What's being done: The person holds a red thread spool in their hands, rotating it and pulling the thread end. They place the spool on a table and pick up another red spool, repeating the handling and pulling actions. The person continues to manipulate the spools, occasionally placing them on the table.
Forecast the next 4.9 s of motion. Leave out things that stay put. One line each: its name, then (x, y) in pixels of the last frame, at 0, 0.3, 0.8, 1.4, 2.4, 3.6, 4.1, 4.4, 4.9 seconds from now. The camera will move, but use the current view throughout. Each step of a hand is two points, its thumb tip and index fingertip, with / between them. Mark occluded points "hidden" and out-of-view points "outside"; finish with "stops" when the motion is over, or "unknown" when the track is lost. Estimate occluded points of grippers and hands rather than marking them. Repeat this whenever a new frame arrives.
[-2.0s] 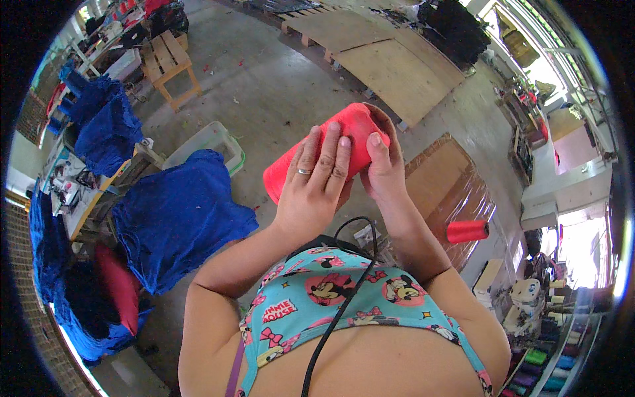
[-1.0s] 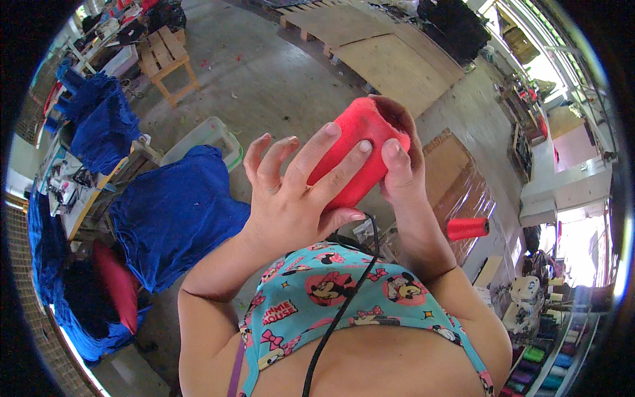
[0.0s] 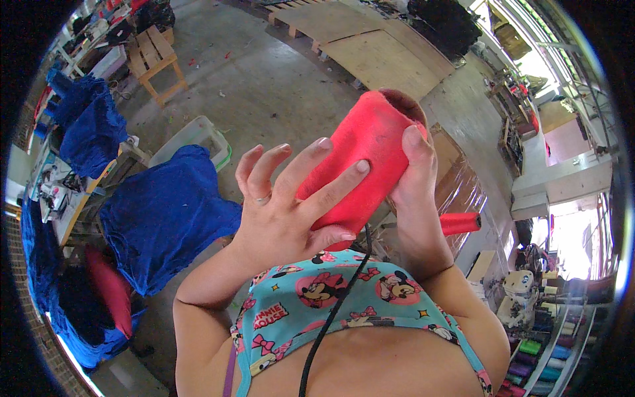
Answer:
large red thread spool: (359, 167) (345, 180) (347, 188) (348, 155) (321, 145) (303, 135) (309, 137) (297, 141) (268, 167)
left hand: (356, 234)/(354, 172) (367, 191)/(333, 107) (346, 167)/(333, 114) (297, 123)/(299, 99) (244, 149)/(278, 137) (252, 155)/(277, 145) (239, 162)/(276, 140) (226, 159)/(254, 144) (198, 177)/(218, 154)
right hand: (402, 128)/(387, 96) (363, 155)/(360, 105) (381, 143)/(355, 105) (407, 99)/(385, 89) (374, 120)/(373, 104) (324, 169)/(326, 163) (335, 171)/(336, 165) (362, 150)/(354, 151) (464, 134)/(460, 127)

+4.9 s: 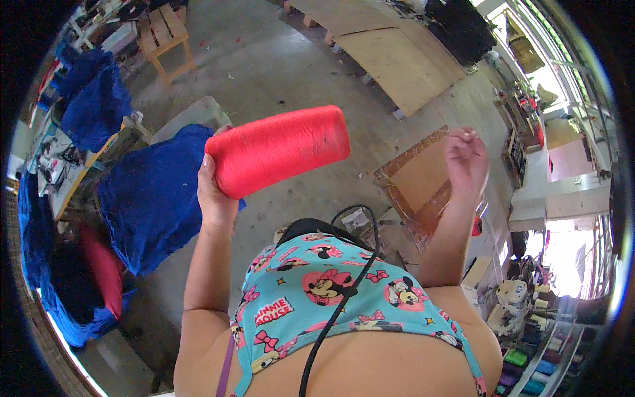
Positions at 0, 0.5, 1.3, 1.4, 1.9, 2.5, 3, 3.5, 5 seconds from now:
large red thread spool: (278, 149) (262, 156) (246, 153) (242, 153) (263, 147) (271, 156) (270, 161) (266, 162) (270, 151)
left hand: (204, 154)/(226, 132) (187, 163)/(212, 138) (173, 156)/(197, 134) (169, 156)/(193, 135) (182, 151)/(211, 136) (196, 168)/(220, 148) (192, 170)/(211, 147) (188, 169)/(208, 146) (188, 158)/(208, 135)
right hand: (478, 138)/(475, 130) (525, 177)/(520, 171) (542, 191)/(545, 192) (538, 188)/(542, 188) (300, 190)/(290, 181) (398, 135)/(387, 139) (504, 133)/(504, 123) (539, 165)/(539, 157) (377, 199)/(360, 204)

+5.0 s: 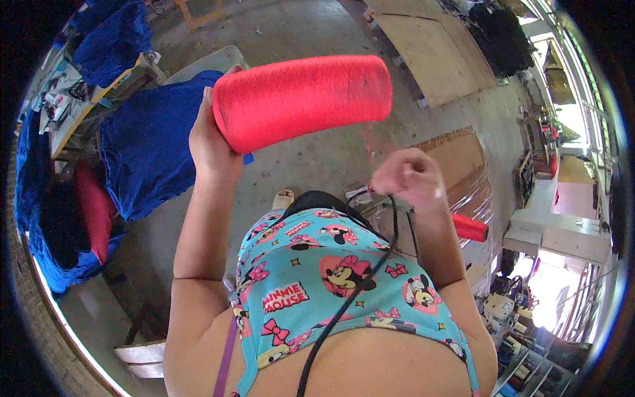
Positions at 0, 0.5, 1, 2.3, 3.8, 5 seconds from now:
large red thread spool: (302, 100) (308, 107) hidden (305, 98) (296, 95) (316, 94)
right hand: (411, 177)/(390, 178) (544, 193)/(546, 190) (550, 227)/(551, 220) (528, 233)/(528, 226) (534, 262)/(532, 265) (529, 230)/(529, 223)

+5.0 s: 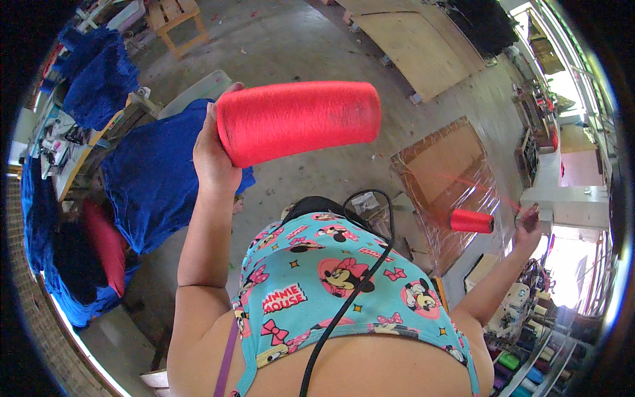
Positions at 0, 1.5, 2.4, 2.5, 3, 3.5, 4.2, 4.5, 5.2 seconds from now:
large red thread spool: (298, 120) (313, 127) (321, 119) (317, 117) (318, 116) (321, 117) (309, 111) (318, 107) (334, 110)
left hand: (207, 106)/(237, 87) (224, 105)/(255, 90) (231, 101)/(260, 85) (226, 101)/(256, 85) (228, 93)/(259, 79) (238, 92)/(266, 79) (221, 95)/(250, 80) (232, 84)/(261, 72) (250, 82)/(278, 72)
right hand: (536, 214)/(535, 207) (547, 249)/(545, 245) (407, 153)/(373, 154) (455, 175)/(436, 177) (549, 240)/(546, 229) (519, 186)/(515, 174) (503, 165)/(503, 153) (537, 236)/(536, 230) (394, 160)/(376, 151)

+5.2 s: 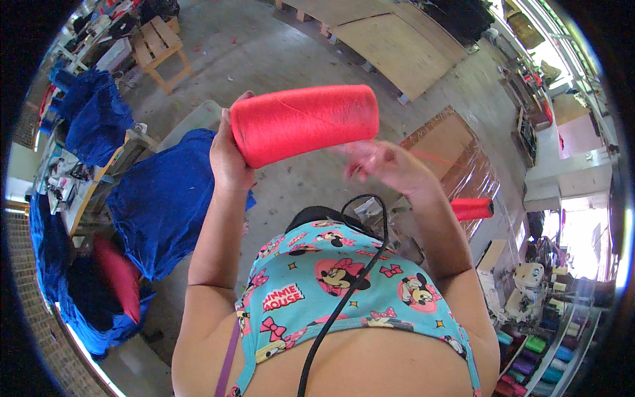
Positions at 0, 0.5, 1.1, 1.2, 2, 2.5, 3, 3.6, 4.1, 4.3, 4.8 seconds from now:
large red thread spool: (305, 122) (299, 127) (307, 125) (303, 124) (295, 131) (303, 130) (302, 131) (305, 128) (312, 129) (312, 129) (297, 133)
left hand: (225, 110)/(249, 96) (218, 115)/(244, 101) (225, 110)/(252, 97) (224, 110)/(250, 96) (214, 120)/(239, 104) (222, 114)/(249, 100) (221, 115)/(248, 101) (228, 109)/(253, 97) (233, 106)/(260, 95) (230, 108)/(257, 95) (218, 115)/(244, 101)
right hand: (367, 158)/(350, 153) (524, 178)/(524, 164) (534, 187)/(540, 183) (489, 146)/(488, 137) (537, 172)/(534, 162) (543, 199)/(542, 197) (385, 167)/(374, 162) (553, 230)/(549, 225) (460, 145)/(456, 140) (364, 178)/(352, 172) (543, 192)/(541, 185)

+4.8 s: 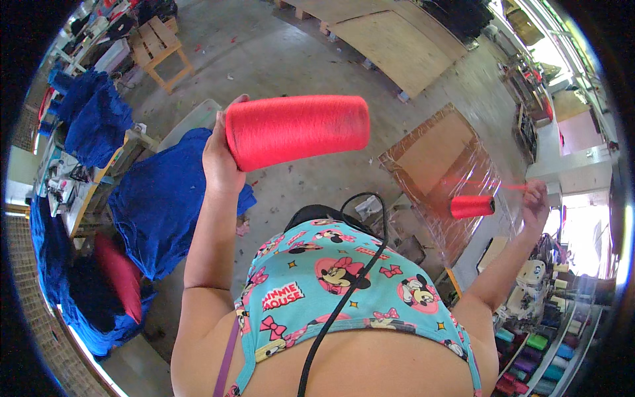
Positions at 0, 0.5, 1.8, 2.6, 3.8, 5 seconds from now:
large red thread spool: (298, 130) (301, 126) (299, 124) (286, 129) (310, 123) (317, 125)
left hand: (218, 112)/(244, 99) (225, 104)/(251, 93) (221, 103)/(248, 91) (206, 114)/(232, 99) (231, 99)/(259, 89) (243, 96)/(271, 88)
right hand: (544, 191)/(543, 184) (551, 215)/(555, 217) (545, 232)/(551, 239) (397, 147)/(394, 143) (405, 138)/(392, 135) (506, 194)/(504, 188)

